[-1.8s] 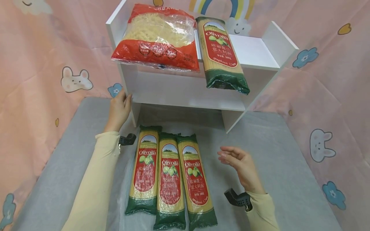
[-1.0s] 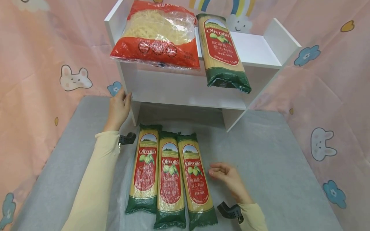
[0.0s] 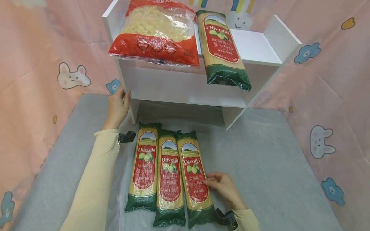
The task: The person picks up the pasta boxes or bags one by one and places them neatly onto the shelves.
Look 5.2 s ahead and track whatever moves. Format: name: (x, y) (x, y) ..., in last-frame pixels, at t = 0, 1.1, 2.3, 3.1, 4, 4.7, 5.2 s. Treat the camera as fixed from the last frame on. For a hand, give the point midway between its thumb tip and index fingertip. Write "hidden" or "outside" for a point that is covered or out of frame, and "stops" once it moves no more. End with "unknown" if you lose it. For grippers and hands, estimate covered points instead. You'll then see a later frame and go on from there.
right hand: (210, 178) (206, 181) (203, 182) (202, 179) (202, 179) (204, 178) (209, 177)

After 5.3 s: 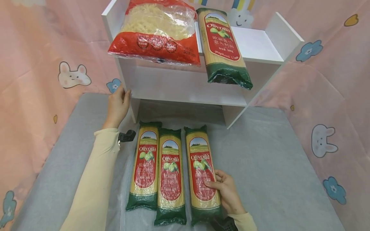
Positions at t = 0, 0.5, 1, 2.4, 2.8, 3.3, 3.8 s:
green and yellow spaghetti pack: (202, 173) (214, 169) (222, 165) (246, 147) (255, 142) (267, 131) (271, 113)
right hand: (211, 176) (222, 171) (230, 166) (256, 150) (266, 147) (279, 140) (284, 122)

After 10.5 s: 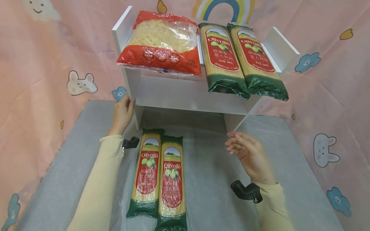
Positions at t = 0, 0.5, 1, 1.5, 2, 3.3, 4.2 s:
right hand: (236, 135) (223, 149) (213, 159) (201, 172) (195, 181) (186, 189) (181, 188)

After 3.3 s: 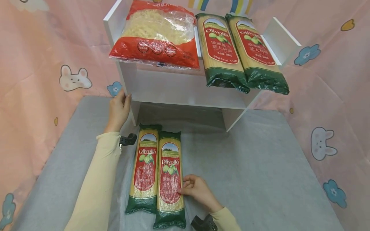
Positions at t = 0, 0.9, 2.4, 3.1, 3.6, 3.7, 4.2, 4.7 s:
green and yellow spaghetti pack: (170, 178) (170, 179) (170, 178) (171, 178) (174, 176) (174, 175) (176, 172) (176, 169)
right hand: (184, 185) (180, 184) (179, 184) (180, 182) (183, 180) (184, 180) (186, 177) (187, 175)

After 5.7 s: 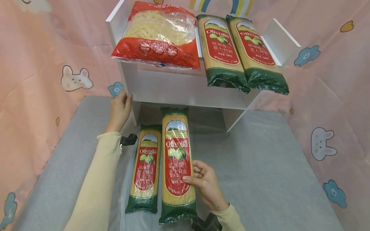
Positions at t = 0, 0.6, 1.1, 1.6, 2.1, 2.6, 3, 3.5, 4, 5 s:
green and yellow spaghetti pack: (177, 163) (177, 152) (175, 142) (174, 129) (173, 117) (171, 108) (170, 101) (169, 103) (169, 100) (168, 96)
right hand: (188, 170) (188, 161) (186, 151) (184, 137) (184, 125) (183, 114) (182, 107) (182, 125) (182, 124) (183, 118)

